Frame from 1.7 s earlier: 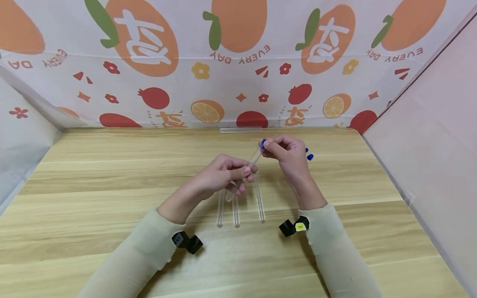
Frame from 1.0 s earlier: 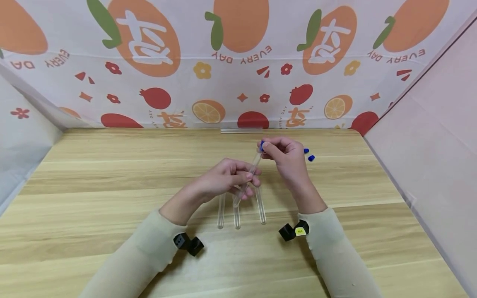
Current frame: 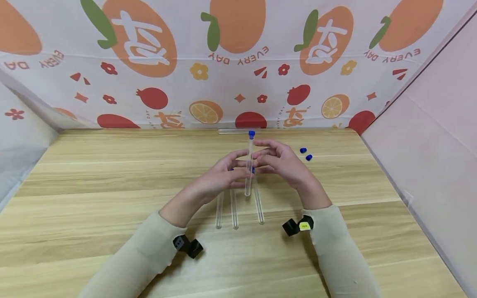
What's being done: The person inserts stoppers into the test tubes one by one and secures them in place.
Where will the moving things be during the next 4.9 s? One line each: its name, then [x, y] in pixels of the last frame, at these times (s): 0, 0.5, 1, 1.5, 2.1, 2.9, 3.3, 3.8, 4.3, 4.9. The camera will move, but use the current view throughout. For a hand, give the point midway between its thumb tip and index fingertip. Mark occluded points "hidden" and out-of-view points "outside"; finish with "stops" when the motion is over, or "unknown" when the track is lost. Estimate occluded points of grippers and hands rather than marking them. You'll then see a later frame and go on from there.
clear test tube: [250, 166] [251, 168] [251, 172] [250, 172] [246, 166] [246, 171] [245, 180] [245, 190] [246, 197] [245, 200]
blue stopper: [252, 134] [259, 136] [261, 140] [260, 139] [258, 135] [248, 140] [245, 150] [243, 160] [242, 167] [244, 171]
left hand: [237, 160] [240, 162] [243, 166] [241, 164] [237, 157] [233, 162] [230, 168] [230, 176] [230, 183] [233, 185]
right hand: [243, 150] [245, 140] [245, 141] [245, 141] [247, 136] [237, 154] [234, 162] [232, 169] [233, 173] [234, 176]

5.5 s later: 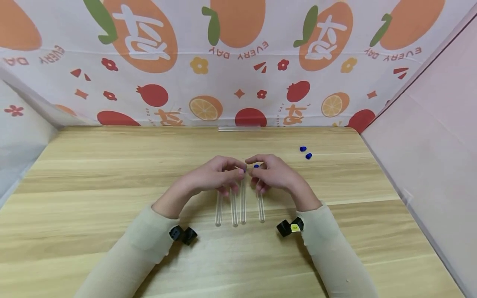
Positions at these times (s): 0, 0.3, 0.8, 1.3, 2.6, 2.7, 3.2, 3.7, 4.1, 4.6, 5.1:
clear test tube: [238, 131] [238, 131] [238, 131] [238, 131] [239, 130] [239, 130] [239, 132] [240, 132] [235, 134] [225, 132] [229, 134]
blue stopper: [303, 149] [303, 149] [303, 149] [303, 149] [303, 149] [303, 149] [301, 147] hidden hidden hidden [285, 133]
left hand: [232, 172] [229, 159] [209, 136] [215, 129] [214, 133] [215, 134] [220, 133] [217, 134] [212, 136] [206, 140] [211, 144]
right hand: [234, 168] [244, 152] [281, 141] [290, 142] [288, 151] [287, 151] [288, 151] [288, 152] [287, 149] [284, 133] [278, 126]

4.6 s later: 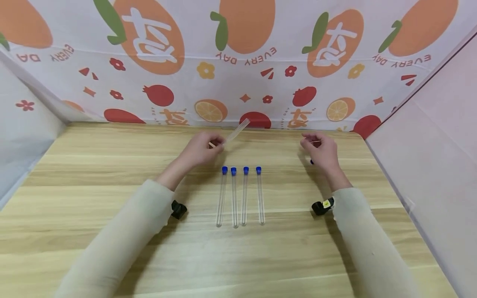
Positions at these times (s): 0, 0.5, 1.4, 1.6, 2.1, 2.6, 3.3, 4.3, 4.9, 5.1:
clear test tube: [231, 137] [235, 140] [249, 164] [252, 164] [253, 163] [253, 166] [254, 170] [250, 169] stops
blue stopper: hidden [294, 139] [284, 145] [281, 144] [277, 141] [276, 144] [274, 146] [269, 145] stops
left hand: [212, 145] [217, 150] [231, 171] [233, 173] [235, 170] [242, 172] stops
right hand: [290, 138] [285, 131] [273, 138] [270, 138] [267, 137] [266, 139] [265, 143] [261, 142] [258, 145] [259, 145]

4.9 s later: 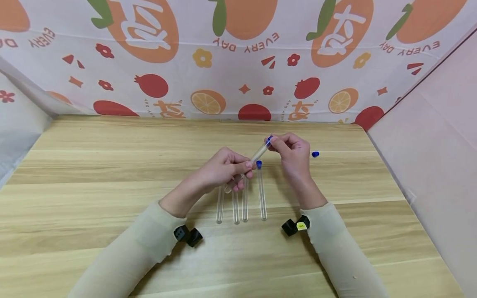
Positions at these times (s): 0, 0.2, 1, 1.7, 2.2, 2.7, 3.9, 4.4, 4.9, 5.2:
clear test tube: [248, 166] [249, 167] [256, 166] [254, 163] [265, 166] [276, 177] [282, 189] [282, 191] stops
blue stopper: [269, 141] [269, 142] [275, 138] [259, 129] [261, 133] [265, 147] [270, 163] [268, 165] stops
left hand: [242, 170] [242, 169] [249, 165] [244, 155] [248, 158] [258, 170] [265, 187] [266, 187] [267, 186] [261, 172]
right hand: [259, 139] [260, 140] [263, 136] [256, 142] [255, 148] [260, 158] [264, 169] [264, 170] [266, 167] [284, 150]

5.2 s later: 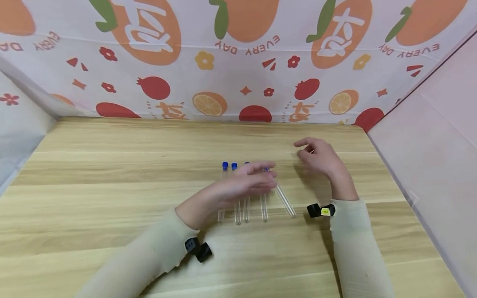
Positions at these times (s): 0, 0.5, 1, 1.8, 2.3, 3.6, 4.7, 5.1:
clear test tube: [245, 123] [245, 123] [245, 123] [248, 128] [245, 126] [226, 139] [248, 159] [253, 165]
blue stopper: [315, 155] [315, 155] [315, 155] [319, 157] [316, 154] [312, 143] [288, 135] [281, 136]
left hand: [261, 171] [229, 131] [224, 127] [222, 130] [221, 127] [212, 150] [234, 167] [240, 174]
right hand: [285, 149] [306, 146] [303, 153] [304, 157] [303, 156] [297, 142] [276, 133] [270, 134]

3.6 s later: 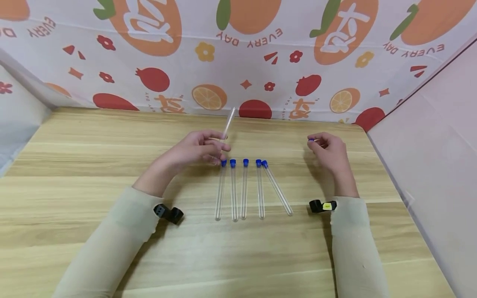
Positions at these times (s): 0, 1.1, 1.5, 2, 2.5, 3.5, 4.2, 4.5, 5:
clear test tube: [225, 134] [246, 155] [251, 161] [254, 166] [251, 167] [248, 170] stops
blue stopper: [312, 141] [288, 133] [281, 134] [276, 138] [270, 138] [264, 139] [265, 142] stops
left hand: [211, 145] [232, 162] [238, 169] [241, 172] stops
right hand: [297, 139] [276, 129] [270, 130] [264, 134] [260, 135] [253, 138] [255, 140] stops

